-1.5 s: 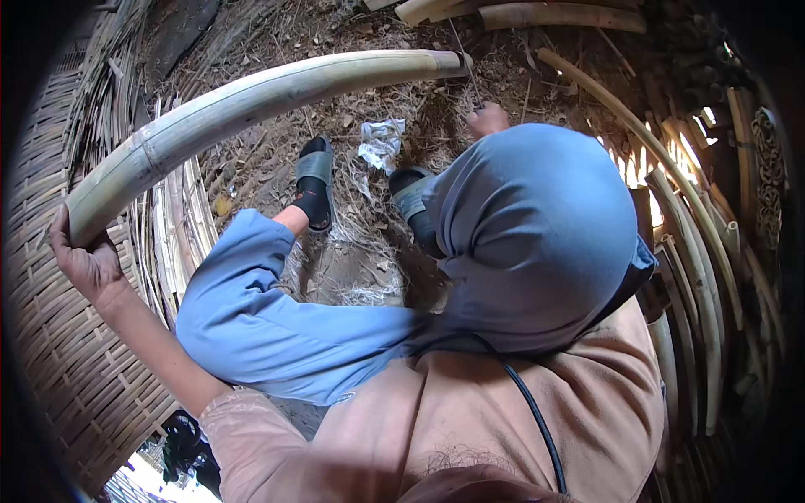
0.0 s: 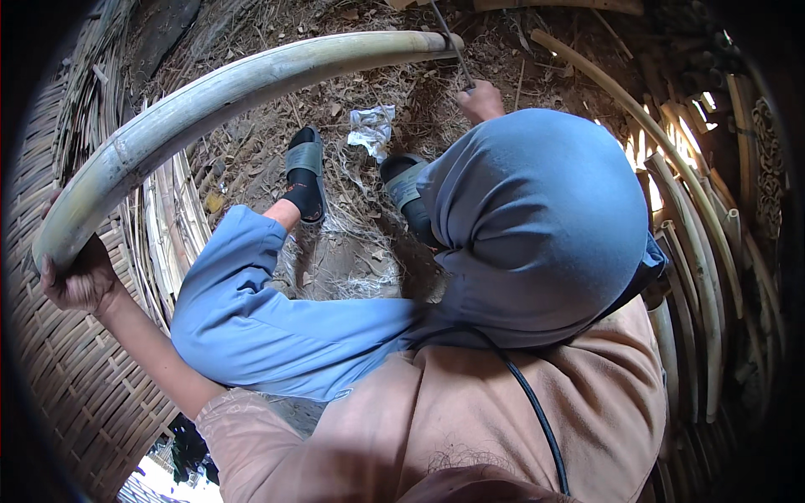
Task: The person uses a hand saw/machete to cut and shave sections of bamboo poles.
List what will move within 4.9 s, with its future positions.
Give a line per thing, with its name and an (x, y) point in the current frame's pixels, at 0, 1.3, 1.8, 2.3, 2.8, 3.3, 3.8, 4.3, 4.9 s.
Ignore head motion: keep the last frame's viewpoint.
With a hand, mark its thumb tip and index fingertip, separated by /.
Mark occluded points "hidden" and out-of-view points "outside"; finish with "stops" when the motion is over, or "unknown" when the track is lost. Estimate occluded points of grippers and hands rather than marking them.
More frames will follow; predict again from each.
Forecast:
pale bamboo pole section: (214, 98) (219, 99) (224, 95) (229, 84) (218, 92) (221, 88) (212, 107) (218, 93) (220, 95)
machete with pale handle: (458, 55) (434, 70) (438, 64) (472, 58) (471, 63) (470, 50) (393, 68) (430, 50) (456, 46)
left hand: (44, 264)/(47, 208) (48, 250)/(55, 219) (54, 237)/(60, 220) (49, 223)/(55, 206) (44, 245)/(50, 218) (51, 256)/(59, 220) (53, 273)/(55, 229) (51, 266)/(53, 216) (58, 276)/(52, 220)
right hand: (461, 92)/(464, 90) (437, 106)/(437, 99) (446, 107)/(447, 98) (469, 92)/(472, 89) (475, 99)/(481, 93) (473, 95)/(485, 76) (407, 98)/(410, 82) (439, 85)/(442, 79) (466, 82)/(470, 82)

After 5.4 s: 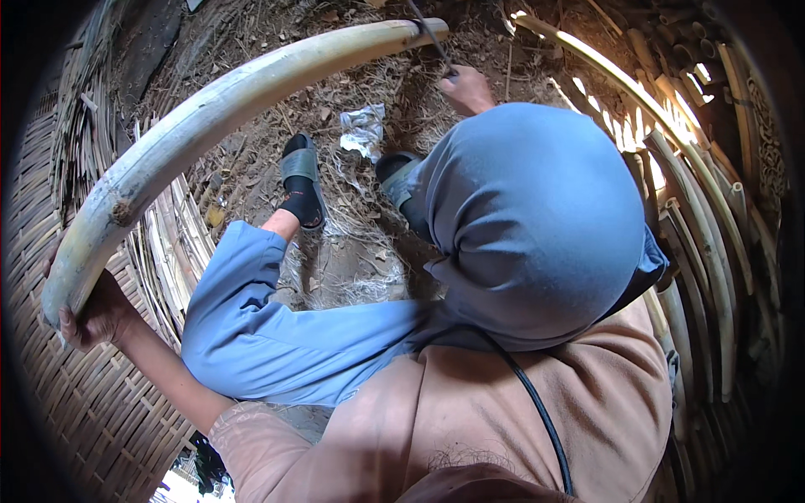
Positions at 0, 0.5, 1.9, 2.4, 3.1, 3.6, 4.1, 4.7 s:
pale bamboo pole section: (204, 117) (203, 112) (209, 104) (205, 115) (212, 101) (210, 103) (198, 117) (212, 135)
machete with pale handle: (436, 44) (420, 49) (402, 40) (383, 50) (424, 38) (429, 32) (422, 34) (456, 72)
left hand: (66, 315)/(54, 259) (56, 297)/(56, 253) (55, 269)/(58, 247) (56, 278)/(61, 258) (54, 256)/(62, 242) (54, 258)/(62, 242) (53, 277)/(61, 253) (45, 312)/(49, 274)
right hand: (445, 82)/(447, 79) (426, 91)/(429, 91) (417, 78)/(419, 77) (403, 90)/(405, 90) (431, 80)/(430, 77) (437, 75)/(440, 74) (436, 74)/(441, 72) (458, 90)/(473, 70)

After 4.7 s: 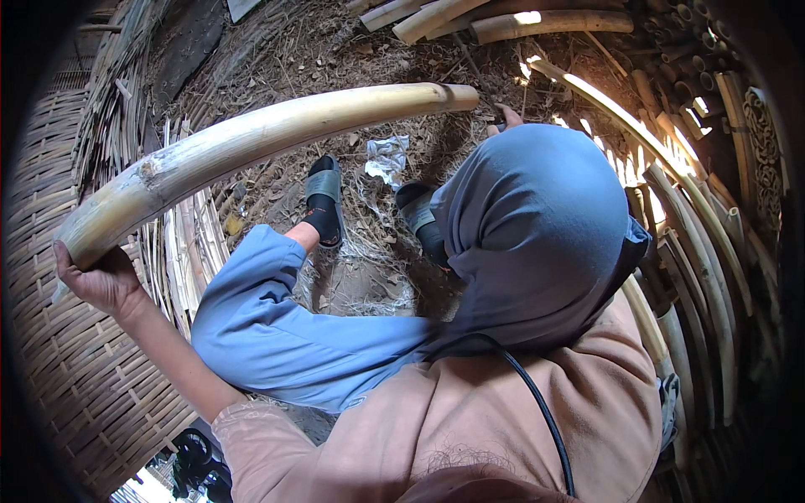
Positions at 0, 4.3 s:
machete with pale handle: (478, 111) (426, 106)
right hand: (479, 128)/(493, 111) (447, 136)/(447, 117)

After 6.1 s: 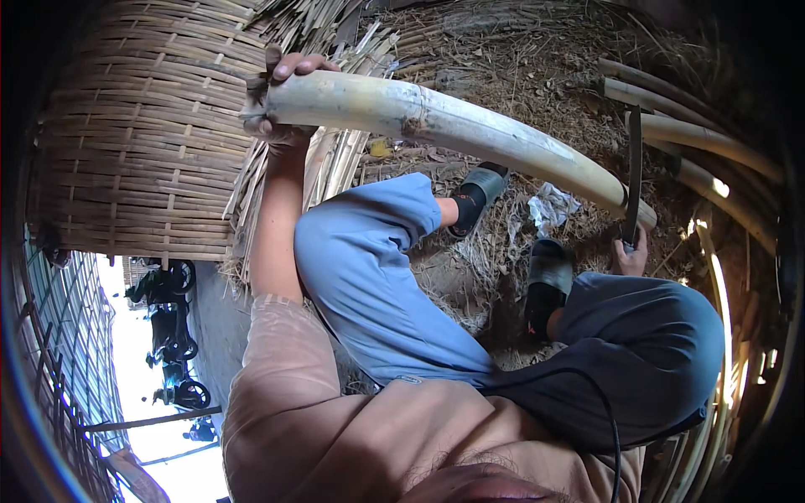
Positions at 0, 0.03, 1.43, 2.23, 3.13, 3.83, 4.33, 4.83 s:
pale bamboo pole section: (472, 130) (475, 127) (553, 66) (375, 4) (344, 46) (466, 36) (441, 36) (382, 31)
machete with pale handle: (634, 195) (636, 195) hidden hidden hidden hidden hidden (731, 110)
left hand: (261, 135)/(271, 58) (262, 126)/(276, 52) (543, 80)/(526, 43) outside (359, 50)/(333, 47) (416, 84)/(430, 70) (354, 41)/(379, 29) outside
right hand: (618, 241)/(635, 220) (618, 241)/(631, 222) outside/(512, 449) unknown

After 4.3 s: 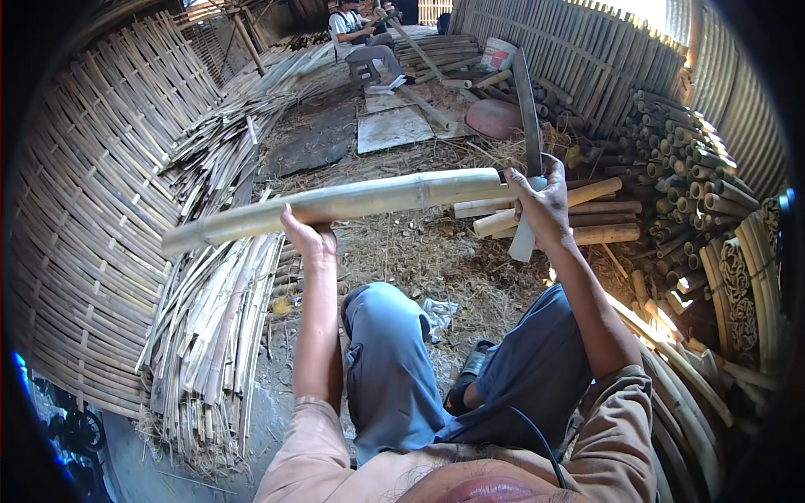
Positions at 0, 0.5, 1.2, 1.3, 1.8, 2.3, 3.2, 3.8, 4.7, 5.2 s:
pale bamboo pole section: (340, 202) (307, 199) (356, 192) (341, 203) (324, 219) (327, 203) (331, 213) (337, 193) (344, 190) (347, 198)
machete with pale handle: (532, 145) (525, 179) (460, 231) (446, 262) (400, 265) (427, 260) (451, 266) (451, 270) (436, 256) (444, 267)
left hand: (285, 206)/(297, 197) (291, 169)/(276, 165) (317, 142)/(289, 139) (286, 144)/(262, 146) (252, 172)/(251, 171) (276, 165)/(281, 154) (271, 201)/(287, 156) (289, 147)/(268, 152) (312, 152)/(307, 139) (300, 168)/(299, 148)
right hand: (511, 170)/(533, 162) (516, 215)/(536, 200) (461, 259)/(477, 245) (451, 285)/(464, 276) (418, 304)/(421, 293) (437, 299)/(440, 297) (458, 302)/(458, 301) (459, 301)/(469, 289) (444, 290)/(447, 286) (446, 301)/(449, 299)

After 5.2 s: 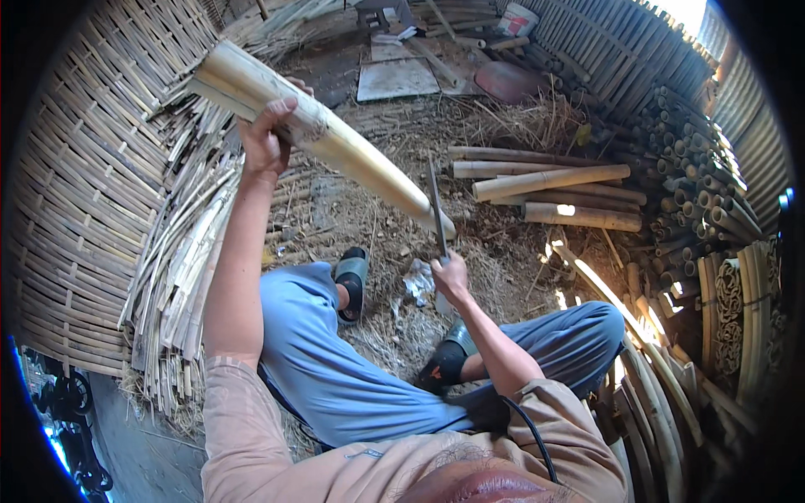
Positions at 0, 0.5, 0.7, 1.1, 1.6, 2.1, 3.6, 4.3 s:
pale bamboo pole section: (340, 143) (348, 155) (348, 161) (331, 166) (345, 203) (328, 194) (325, 195) (334, 193)
machete with pale handle: (439, 226) (437, 224) (428, 235) (440, 232) (466, 259) (447, 256) (421, 241) (443, 255)
left hand: (288, 108)/(289, 86) (250, 117)/(276, 92) (250, 123)/(276, 93) (227, 110)/(235, 102) (238, 145)/(237, 147) (235, 138)/(231, 144) (236, 135)/(226, 155) (246, 132)/(241, 143)
right hand: (437, 263)/(440, 261) (426, 264)/(431, 265) (426, 268)/(430, 266) (437, 263)/(448, 259) (438, 273)/(440, 277) (425, 281)/(426, 288) (420, 280)/(422, 287) (430, 280)/(429, 286)

